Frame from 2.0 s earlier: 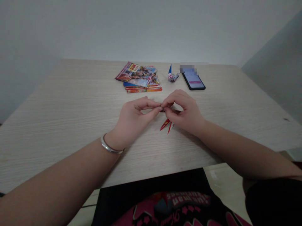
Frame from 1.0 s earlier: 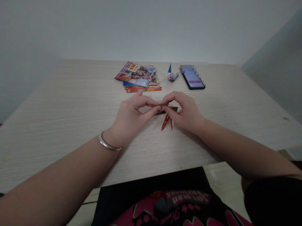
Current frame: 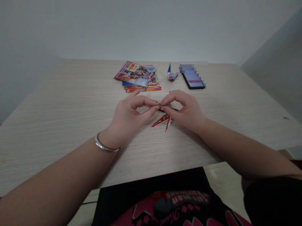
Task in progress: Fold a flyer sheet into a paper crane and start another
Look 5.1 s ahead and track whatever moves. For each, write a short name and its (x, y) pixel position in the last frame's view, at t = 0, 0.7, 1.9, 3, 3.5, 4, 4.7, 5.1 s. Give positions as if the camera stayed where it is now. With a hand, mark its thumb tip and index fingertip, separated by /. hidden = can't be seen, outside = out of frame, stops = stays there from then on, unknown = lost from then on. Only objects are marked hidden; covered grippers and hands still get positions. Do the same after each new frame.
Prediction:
partly folded red and white flyer paper crane: (165, 116) (162, 114) (159, 113) (161, 105) (166, 105) (159, 102) (160, 104) (160, 107)
left hand: (157, 107)/(158, 109) (156, 105)/(157, 106) (156, 105)/(157, 108) (141, 93)/(146, 85) (162, 113)/(160, 89) (154, 105)/(151, 108) (150, 101)/(152, 93) (159, 106)/(161, 102)
right hand: (160, 108)/(163, 109) (160, 107)/(162, 108) (157, 109)/(160, 111) (164, 103)/(162, 103) (165, 99)/(164, 97) (176, 91)/(172, 81) (166, 101)/(165, 103) (162, 105)/(163, 101)

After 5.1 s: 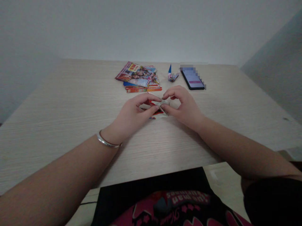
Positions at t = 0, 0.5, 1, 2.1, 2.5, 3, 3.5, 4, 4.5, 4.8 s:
partly folded red and white flyer paper crane: (159, 107) (160, 111) (161, 115) (159, 115) (160, 115) (163, 116) (162, 117) (164, 117) stops
left hand: (159, 106)/(161, 102) (159, 109)/(163, 105) (157, 109)/(158, 110) (158, 107)/(160, 103) (158, 107)/(159, 106) (160, 106)/(158, 106) unknown
right hand: (161, 105)/(163, 102) (163, 107)/(164, 109) (162, 109)/(163, 111) (162, 109)/(163, 111) (160, 109)/(161, 110) (164, 107)/(159, 109) (163, 108)/(160, 109) (160, 108)/(159, 107) stops

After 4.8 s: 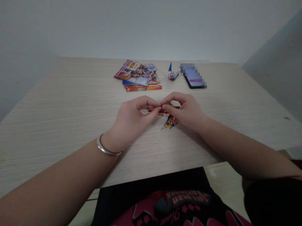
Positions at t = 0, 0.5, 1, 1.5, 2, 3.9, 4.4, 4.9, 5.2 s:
partly folded red and white flyer paper crane: (168, 117) (169, 116) (167, 115) (164, 114) (162, 109) (164, 103) (162, 106) (162, 115) (163, 116)
right hand: (161, 107)/(160, 107) (161, 106)/(160, 108) (161, 105)/(159, 105) (160, 106)/(159, 103) (161, 105)/(163, 106) (163, 97)/(167, 97) (160, 107)/(164, 98) (159, 104)/(162, 104) (161, 102)/(163, 107)

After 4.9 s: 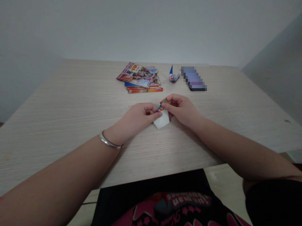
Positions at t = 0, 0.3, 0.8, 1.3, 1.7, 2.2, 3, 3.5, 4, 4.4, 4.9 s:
partly folded red and white flyer paper crane: (162, 116) (163, 117) (158, 108) (159, 101) (160, 102) (164, 105) (161, 105) (160, 106) (160, 111) (159, 111) (159, 116)
left hand: (162, 114)/(158, 120) (162, 121)/(156, 123) (159, 113)/(155, 115) (159, 113)/(156, 104) (160, 114)/(157, 112) (163, 115)/(159, 107) (160, 112)/(159, 102) (157, 107)/(154, 110) (157, 117)/(155, 105) (156, 118)/(155, 102) (154, 113)/(158, 112)
right hand: (159, 105)/(162, 106) (161, 103)/(162, 108) (159, 110)/(162, 110) (159, 111)/(164, 107) (159, 108)/(164, 105) (161, 108)/(167, 101) (158, 112)/(157, 103) (160, 108)/(167, 108) (162, 114)/(162, 108) (162, 117)/(156, 104) (161, 121)/(162, 115)

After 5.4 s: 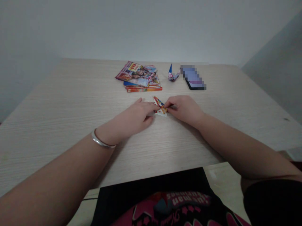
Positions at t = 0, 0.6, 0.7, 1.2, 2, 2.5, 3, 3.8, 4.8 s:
left hand: (153, 116)/(161, 112) (157, 119)/(161, 112) (156, 120)/(161, 112) (158, 125)/(164, 111) (158, 120)/(161, 110) (159, 120)/(161, 108) (160, 123)/(162, 110) (158, 114)/(160, 100) (153, 109)/(159, 105)
right hand: (167, 109)/(163, 110) (169, 110)/(165, 109) (167, 112)/(163, 109) (173, 113)/(165, 114) (171, 107)/(161, 110) (174, 104)/(167, 107) (164, 110)/(164, 104) (163, 111)/(163, 102) (168, 104)/(161, 103)

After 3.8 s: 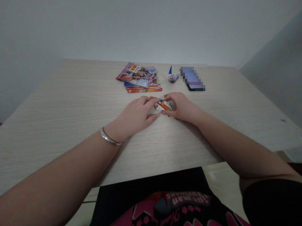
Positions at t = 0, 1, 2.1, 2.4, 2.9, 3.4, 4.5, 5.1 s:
partly folded red and white flyer paper crane: (162, 107) (162, 108) (160, 112) (159, 111) (160, 113) (161, 113) (160, 106) (161, 106)
left hand: (158, 114)/(159, 101) (153, 110)/(158, 106) (156, 111)/(150, 101) (154, 111)/(150, 107) (152, 112)/(153, 112) (154, 118)/(156, 117) (159, 121)/(157, 106) (157, 118)/(156, 110)
right hand: (163, 112)/(163, 103) (167, 105)/(160, 104) (160, 112)/(159, 104) (160, 113)/(160, 108) (161, 112)/(163, 111) (168, 113)/(162, 115) (165, 111)/(162, 108) (166, 113)/(168, 111)

